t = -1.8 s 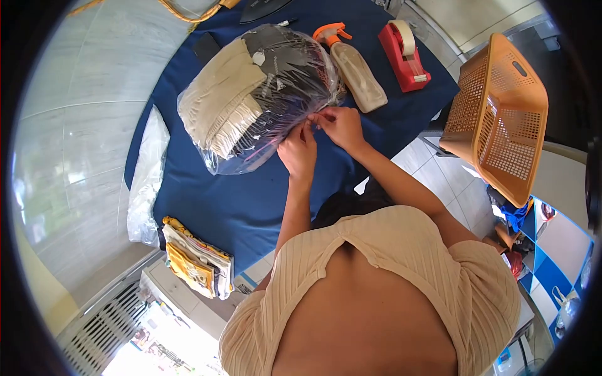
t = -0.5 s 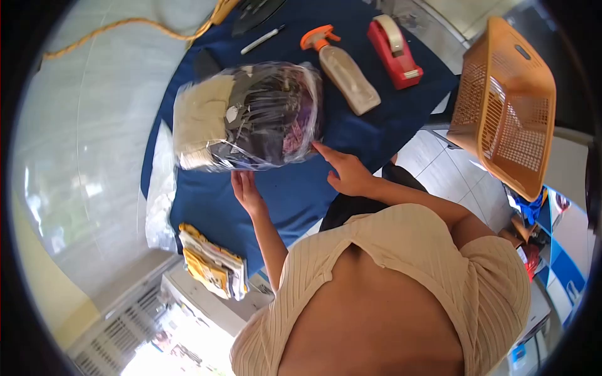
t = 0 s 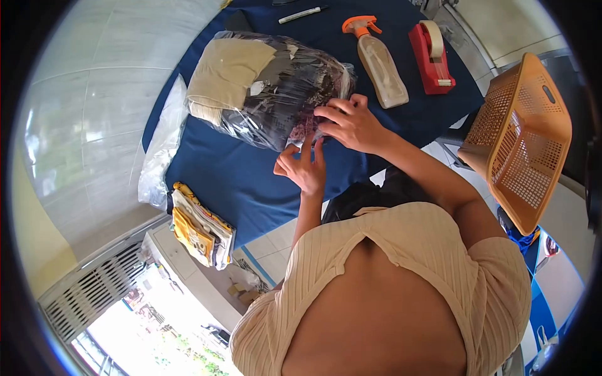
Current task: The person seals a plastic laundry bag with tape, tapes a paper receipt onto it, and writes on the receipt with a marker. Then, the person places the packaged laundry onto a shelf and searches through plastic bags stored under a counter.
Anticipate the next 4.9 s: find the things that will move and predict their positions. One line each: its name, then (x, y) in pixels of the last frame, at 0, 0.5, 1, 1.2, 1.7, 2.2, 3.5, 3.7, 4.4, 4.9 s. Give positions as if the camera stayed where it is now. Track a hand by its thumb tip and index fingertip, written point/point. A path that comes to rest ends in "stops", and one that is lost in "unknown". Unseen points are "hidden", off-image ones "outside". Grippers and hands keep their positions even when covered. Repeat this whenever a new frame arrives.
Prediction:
left hand: (320, 141)/(309, 136) (311, 137)/(306, 137) (317, 134)/(313, 135) (314, 135)/(311, 135) (314, 135)/(312, 134) (314, 137)/(311, 137) (365, 151)/(352, 132) (430, 104)/(439, 99) (419, 87)/(435, 91) (367, 144)/(366, 136)
right hand: (328, 133)/(326, 129) (362, 103)/(363, 98) (445, 72)/(449, 77) (451, 99)/(448, 98) (446, 97)/(443, 98) (342, 139)/(343, 143) (448, 72)/(451, 69) (444, 63)/(452, 66) (439, 95)/(439, 97) (351, 85)/(355, 92)

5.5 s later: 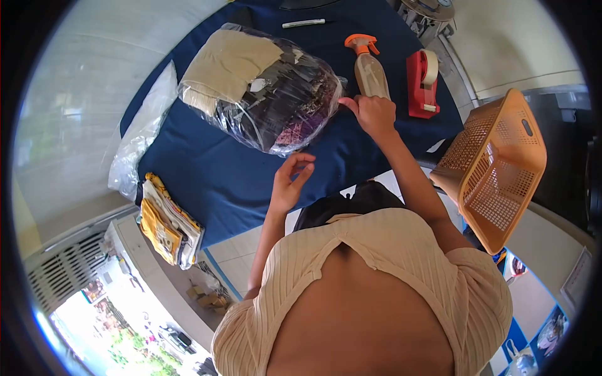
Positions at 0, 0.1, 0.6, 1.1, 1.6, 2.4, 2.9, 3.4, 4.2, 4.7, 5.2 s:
clear plastic bag of folded laundry: (261, 90) (262, 88) (265, 89) (278, 99) (264, 109) (271, 105) stops
paper laundry receipt: hidden hidden hidden hidden hidden (432, 237) (466, 236) (460, 259) (484, 253) (383, 224) (301, 170)
left hand: (310, 165)/(311, 158) (298, 166)/(299, 160) (246, 148)/(243, 141) (237, 155)/(231, 140) (207, 122)/(195, 93) (299, 200)/(296, 202) (458, 235)/(463, 216) (471, 240)/(470, 233) (497, 244)/(496, 234) (378, 224)/(369, 218) (301, 178)/(294, 191)
right hand: (337, 100)/(360, 108) (336, 100)/(358, 110) (351, 105)/(360, 105) (346, 128)/(346, 116) (238, 65)/(240, 42) (356, 165)/(357, 156) (475, 241)/(482, 234) (477, 241)/(481, 236) (486, 245)/(494, 235) (397, 199)/(396, 185) (253, 155)/(244, 143)

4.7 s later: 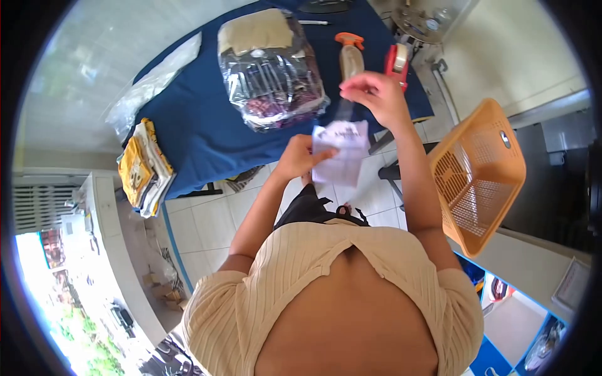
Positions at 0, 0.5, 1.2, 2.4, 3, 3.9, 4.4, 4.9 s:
paper laundry receipt: (340, 152) (273, 110) (272, 107) (272, 107) (273, 101) (275, 96) (277, 91) (217, 23)
left hand: (335, 153)/(327, 153) (272, 114)/(263, 132) (276, 146)/(268, 155) (377, 82)/(371, 78) (280, 125)/(296, 101) (273, 124)/(294, 101) (274, 128)/(285, 106) (216, 98)/(204, 90)
right hand: (344, 93)/(343, 85) (241, 61)/(239, 49) (263, 43)/(275, 20) (393, 96)/(395, 100) (285, 125)/(290, 131) (284, 126)/(298, 127) (293, 139)/(307, 138) (311, 19)/(310, 15)

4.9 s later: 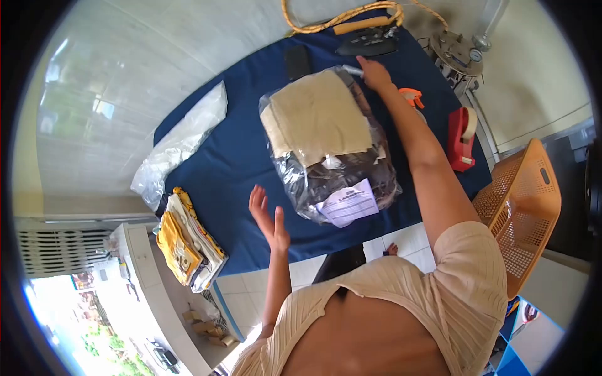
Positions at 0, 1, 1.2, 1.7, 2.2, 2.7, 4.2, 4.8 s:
white marker pen: (355, 70) (472, 101) (389, 19) (169, 95) (260, 98) (284, 114) (299, 97) (304, 97)
black marker cap: hidden hidden (444, 105) (247, 91) (273, 155) (275, 164) stops
left hand: (280, 208)/(259, 190) (239, 221)/(274, 190) (197, 160)/(200, 99) (198, 105)/(242, 124) (273, 192)/(273, 177) (279, 187)/(277, 175) (283, 190)/(280, 180) (284, 172)/(279, 181)
right hand: (363, 69)/(360, 63) (454, 101)/(449, 86) outside (145, 131)/(192, 80) (288, 133)/(279, 117) (298, 149)/(293, 137) (323, 126)/(320, 117) (327, 124)/(324, 115)

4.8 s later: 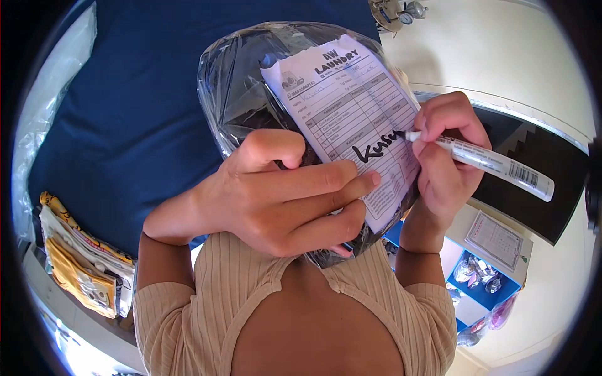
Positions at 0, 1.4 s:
right hand: (418, 142)/(425, 134) (430, 130)/(436, 124)

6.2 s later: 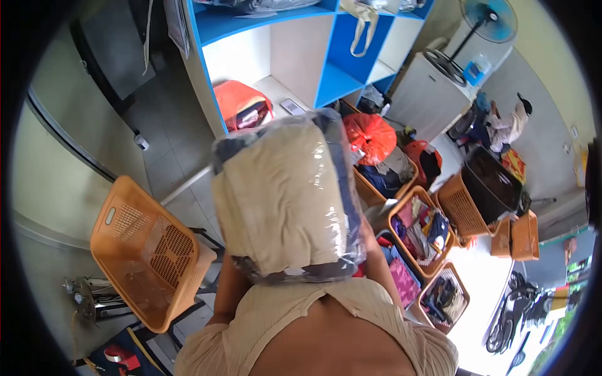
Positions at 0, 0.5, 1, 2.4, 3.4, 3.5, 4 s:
clear plastic bag of folded laundry: (287, 197) (298, 124) (327, 91) outside outside outside hidden
paper laundry receipt: hidden (312, 166) (348, 121) outside outside outside hidden
right hand: (355, 218)/(345, 206) (346, 135)/(334, 141) (367, 109)/(356, 111) outside outside (374, 9)/(376, 6) (280, 188)/(279, 190)

